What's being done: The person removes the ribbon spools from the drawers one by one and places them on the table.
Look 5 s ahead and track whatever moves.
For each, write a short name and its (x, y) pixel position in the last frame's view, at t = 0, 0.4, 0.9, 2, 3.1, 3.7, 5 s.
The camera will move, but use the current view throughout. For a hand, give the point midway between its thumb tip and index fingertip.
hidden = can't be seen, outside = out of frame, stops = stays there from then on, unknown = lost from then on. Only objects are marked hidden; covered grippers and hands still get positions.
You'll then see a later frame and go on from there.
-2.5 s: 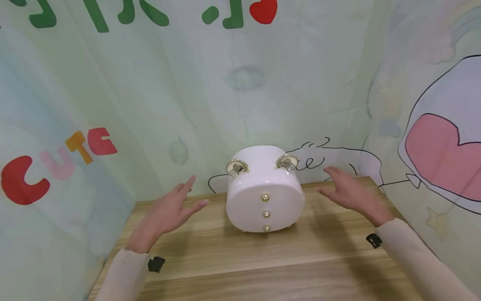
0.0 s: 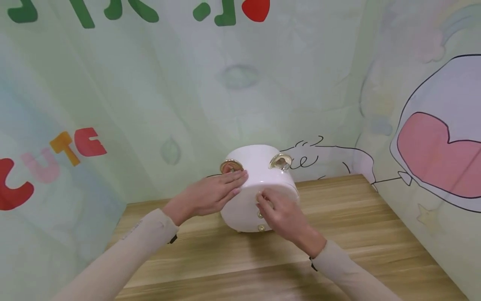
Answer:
white arch-fronted drawer with gold knob: (260, 194) (259, 194) (260, 195) (264, 215) (264, 226) stops
right hand: (248, 199) (248, 198) (248, 201) (254, 224) (256, 248) (251, 250) (256, 212)

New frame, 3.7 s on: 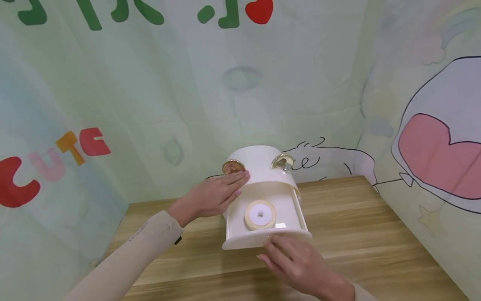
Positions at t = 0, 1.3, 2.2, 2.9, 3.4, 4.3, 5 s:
cream ribbon spool: (260, 215) (260, 215) (260, 215) (258, 218) (257, 217) (269, 208) (297, 192)
right hand: (254, 249) (258, 211) (246, 214) (244, 221) (244, 222) (257, 209) (279, 196)

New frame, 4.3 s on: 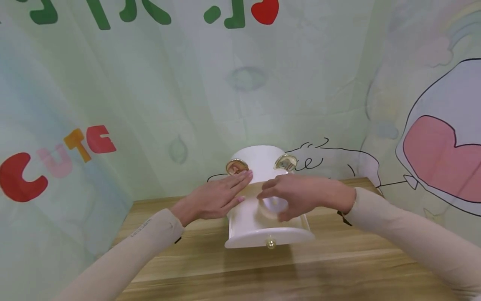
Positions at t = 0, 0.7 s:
cream ribbon spool: (274, 205) (300, 189)
right hand: (260, 208) (282, 195)

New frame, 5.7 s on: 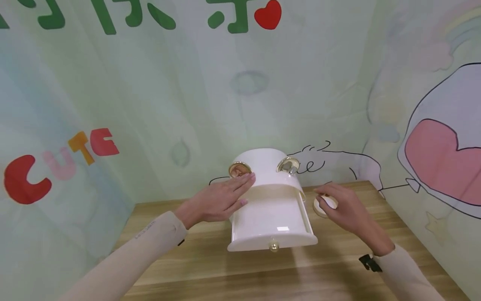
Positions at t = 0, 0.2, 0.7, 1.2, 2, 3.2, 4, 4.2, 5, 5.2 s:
white arch-fronted drawer with gold knob: (271, 227) (271, 227) (271, 227) (271, 227) (272, 227) (273, 214) (271, 203) (270, 201) (269, 196) (269, 196)
right hand: (306, 196) (303, 201) (289, 221) (269, 249) (263, 250) (263, 223) (259, 210) (257, 207) (256, 200) (256, 200)

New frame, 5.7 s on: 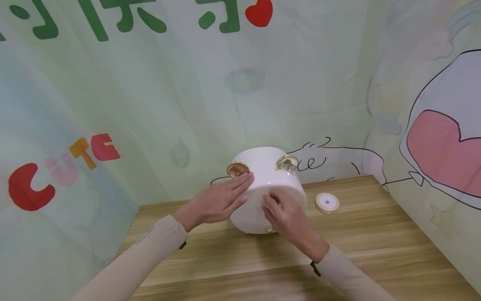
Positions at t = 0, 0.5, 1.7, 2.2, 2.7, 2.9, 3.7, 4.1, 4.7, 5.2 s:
white rectangular drawer with gold knob: (265, 216) (265, 216) (268, 215) (269, 217) (271, 223) (271, 226) (273, 233) (273, 235) stops
right hand: (254, 202) (256, 216) (256, 214) (259, 220) (262, 230) (263, 236) (267, 250) (265, 255) (267, 258) (266, 259)

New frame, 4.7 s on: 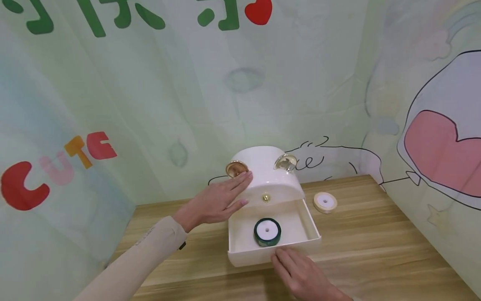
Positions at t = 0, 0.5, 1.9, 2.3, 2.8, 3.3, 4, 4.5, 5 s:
right hand: (266, 258) (265, 259) (261, 239) (261, 230) (259, 227) (253, 230) (251, 240) stops

